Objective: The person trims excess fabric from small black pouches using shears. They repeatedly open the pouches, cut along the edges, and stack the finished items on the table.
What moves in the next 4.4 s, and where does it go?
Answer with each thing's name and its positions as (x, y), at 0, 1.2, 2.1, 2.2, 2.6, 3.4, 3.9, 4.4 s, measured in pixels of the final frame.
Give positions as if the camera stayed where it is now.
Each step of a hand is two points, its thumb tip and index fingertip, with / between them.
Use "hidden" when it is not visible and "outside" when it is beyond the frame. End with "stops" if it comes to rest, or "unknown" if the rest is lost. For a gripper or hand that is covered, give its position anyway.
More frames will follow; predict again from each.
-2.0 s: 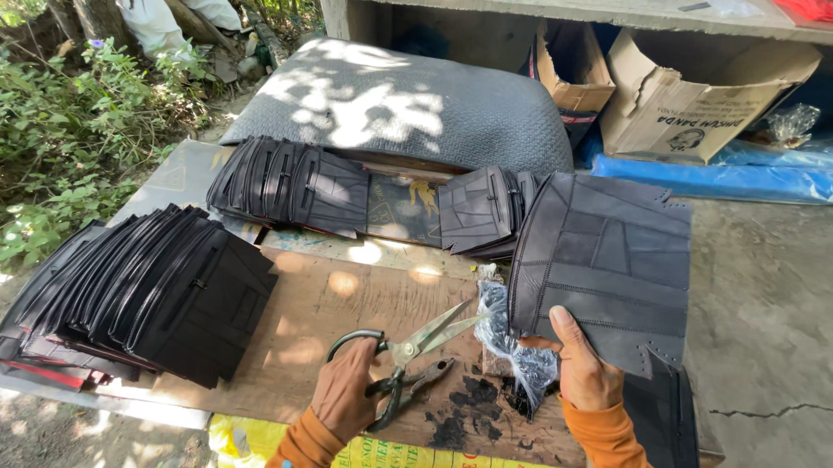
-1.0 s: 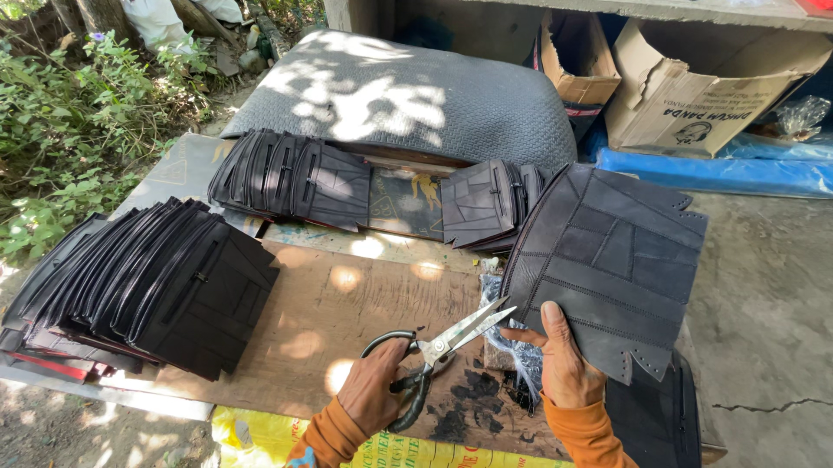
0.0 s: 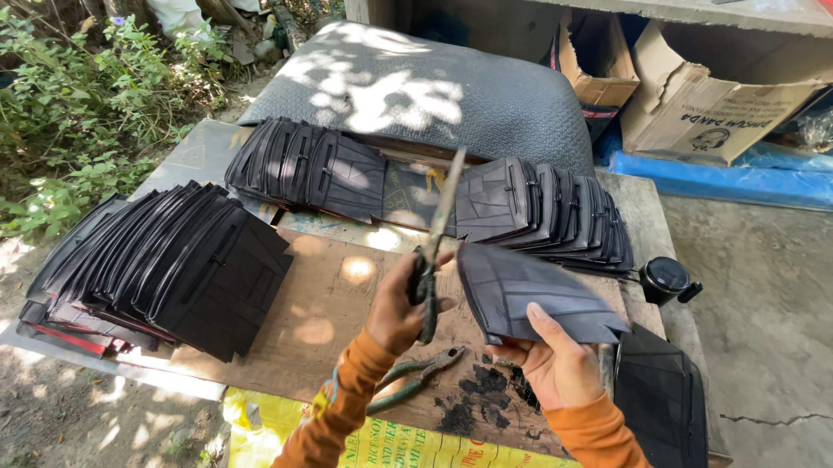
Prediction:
large metal shears with black handles: (432, 250) (448, 286) (399, 250) (384, 254) (416, 314) (435, 301) (445, 301) (448, 311)
black patchwork pouch with red lining: (536, 299) (484, 368) (484, 354) (475, 361) (470, 358) (471, 356) (473, 358) (476, 362)
left hand: (449, 300)/(440, 267) (464, 329)/(445, 311) (417, 284)/(404, 262) (397, 288)/(383, 267) (391, 336)/(396, 316) (411, 329)/(413, 301) (419, 331)/(425, 306) (424, 342)/(431, 314)
right hand: (538, 309)/(527, 293) (515, 325)/(513, 313) (538, 296)/(535, 273) (544, 291)/(540, 272) (550, 281)/(544, 272) (523, 248)/(519, 263) (521, 253)/(508, 262) (521, 260)/(506, 269)

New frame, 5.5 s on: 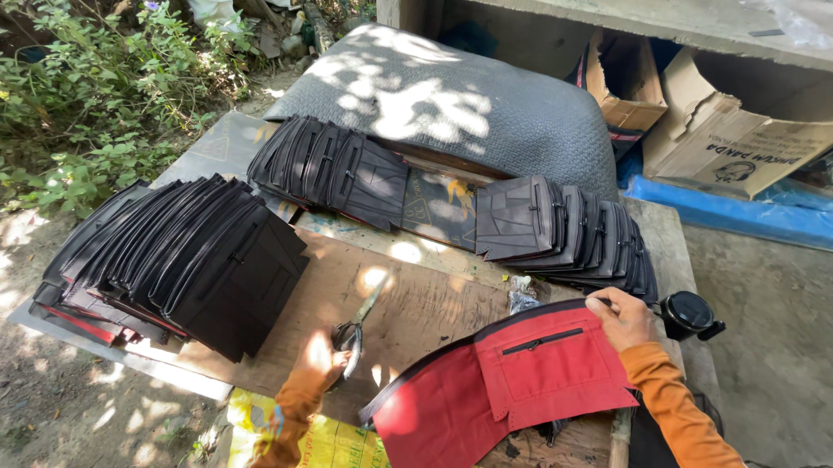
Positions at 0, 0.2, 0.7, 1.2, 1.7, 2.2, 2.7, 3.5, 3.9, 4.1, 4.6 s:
large metal shears with black handles: (357, 322) (344, 346) (362, 420) (365, 421) (366, 281) (379, 269) (344, 330) (342, 315) stops
black patchwork pouch with red lining: (488, 387) (489, 383) (491, 388) (493, 393) (486, 389) (465, 377) (470, 387) stops
left hand: (358, 354)/(347, 340) (356, 373)/(341, 367) (390, 441)/(368, 437) (396, 437)/(375, 432) (381, 308)/(364, 297) (388, 294)/(379, 275) (331, 354)/(326, 322) (323, 342)/(322, 307) (314, 337)/(323, 302) (309, 337)/(324, 300) (301, 336)/(319, 299)
right hand: (592, 304)/(595, 295) (574, 320)/(576, 299) (487, 359)/(475, 323) (523, 342)/(527, 329) (545, 371)/(551, 363) (441, 278)/(437, 276) (434, 282)/(435, 284) (438, 289)/(436, 293) (436, 293)/(435, 294) stops

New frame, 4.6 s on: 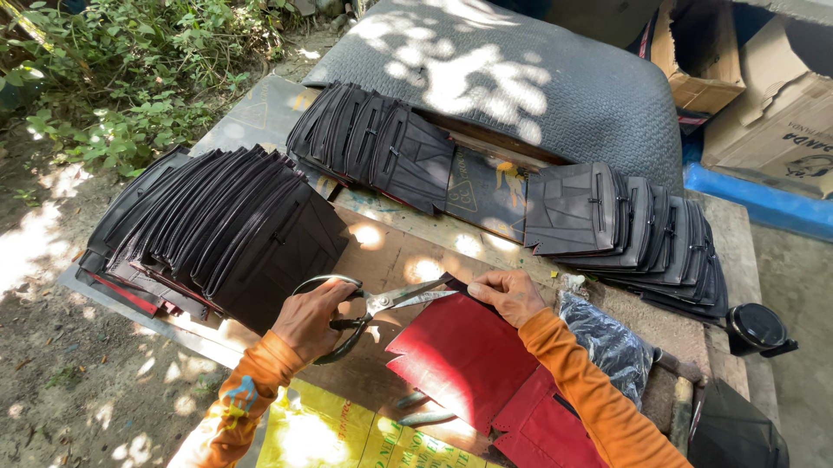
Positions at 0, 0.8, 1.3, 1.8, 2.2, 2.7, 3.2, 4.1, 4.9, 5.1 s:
large metal shears with black handles: (375, 304) (418, 265) (419, 262) (397, 273) (358, 311) (370, 308) (369, 306) (348, 312) stops
left hand: (336, 324)/(355, 287) (435, 295)/(421, 278) (435, 294)/(425, 271) (387, 302)/(385, 266) (328, 329)/(338, 293) (337, 323)/(351, 288) (333, 322)/(349, 287) (392, 308)/(389, 296) (449, 321)/(447, 293) (442, 317)/(444, 300)
right hand: (474, 289)/(471, 289) (463, 294)/(458, 290) (456, 283)/(452, 285) (465, 298)/(462, 297) (466, 297)/(463, 297) (465, 298)/(463, 298) (465, 298)/(462, 298) (464, 301)/(459, 297) outside outside

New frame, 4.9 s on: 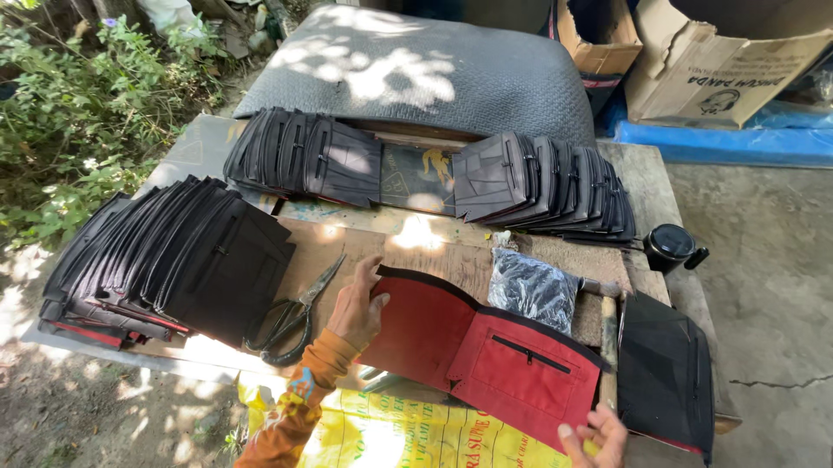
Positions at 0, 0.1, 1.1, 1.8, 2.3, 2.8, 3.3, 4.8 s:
black patchwork pouch with red lining: (466, 348) (463, 347) (470, 308) (453, 341) (444, 344) (440, 336) (434, 334) (420, 345)
left hand: (384, 291)/(377, 267) (379, 289)/(376, 274) (347, 294)/(354, 285) (382, 304)/(391, 291) (378, 298)/(383, 292) (374, 296)/(378, 290) (373, 290)/(373, 278) (455, 281)/(451, 273)
right hand: (565, 423)/(601, 407) (557, 428)/(590, 414) (591, 397)/(590, 384) (529, 318)/(522, 288) (504, 334)/(499, 320) (505, 328)/(506, 330) (507, 362)/(509, 349) (528, 366)/(518, 353)

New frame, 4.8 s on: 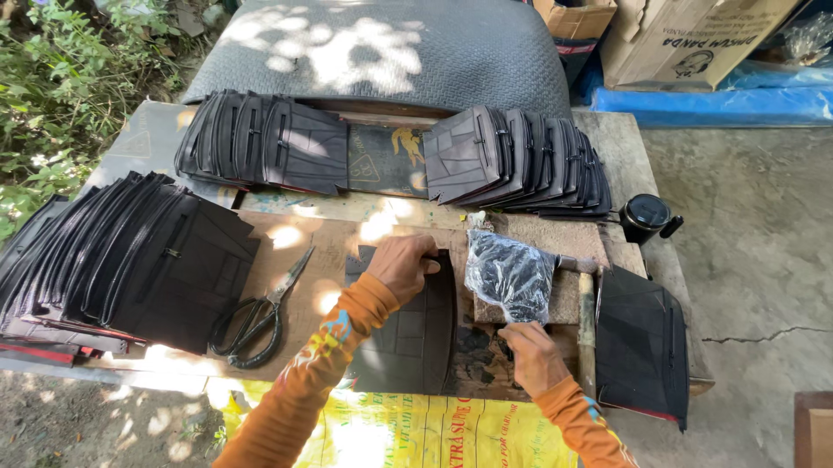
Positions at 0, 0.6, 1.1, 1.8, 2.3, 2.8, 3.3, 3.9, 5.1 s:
black patchwork pouch with red lining: (404, 331) (298, 228) (212, 172) (182, 176) (195, 182) (227, 211) (237, 219) (235, 225) (333, 288)
green-handled pliers: (360, 363) (360, 363) (360, 363) (360, 363) (360, 363) (360, 363) (310, 341) (308, 326) (308, 326)
left hand: (435, 264)/(431, 255) (228, 167)/(214, 163) (120, 101)/(103, 101) (60, 110)/(48, 114) (97, 127)/(81, 127) (152, 144)/(133, 145) (169, 158)/(150, 156) (180, 162)/(159, 158) (337, 245)/(338, 228)
right hand: (517, 342)/(506, 330) (483, 330)/(467, 300) (456, 336)/(445, 319) (422, 285)/(407, 269) (456, 316)/(414, 298) (449, 360)/(435, 347) (382, 327)/(363, 313) (445, 306)/(441, 288) (528, 364)/(527, 355)

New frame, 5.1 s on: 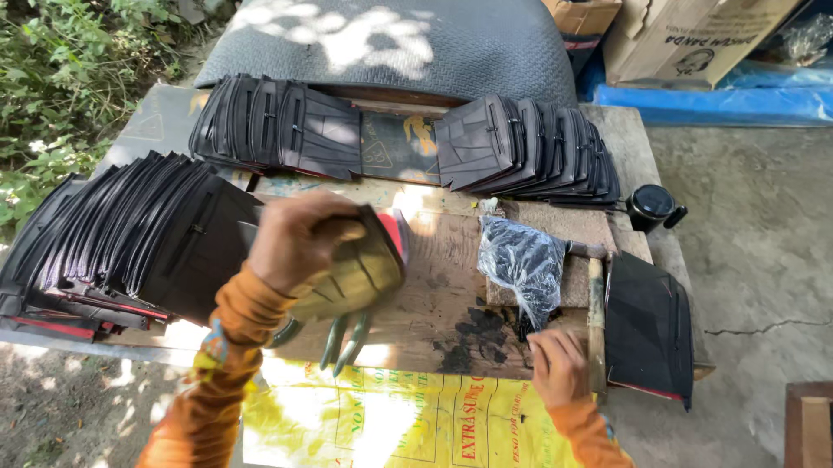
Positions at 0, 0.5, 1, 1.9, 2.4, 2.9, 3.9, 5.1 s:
black patchwork pouch with red lining: (351, 266) (428, 346) (428, 353) (415, 343) (419, 346) stops
small black zipper slider: hidden hidden hidden hidden hidden (518, 331) (456, 293) (448, 292)
left hand: (355, 224)/(357, 208) (451, 296)/(445, 293) (448, 297)/(439, 295) (440, 298)/(439, 292) (441, 301)/(437, 289) (444, 303)/(439, 297) stops
right hand: (533, 348)/(532, 339) (505, 316)/(501, 313) (511, 320)/(507, 310) (517, 328)/(503, 322) (513, 321)/(503, 314) (525, 324)/(521, 322) (465, 288)/(459, 283) (454, 291)/(451, 288)

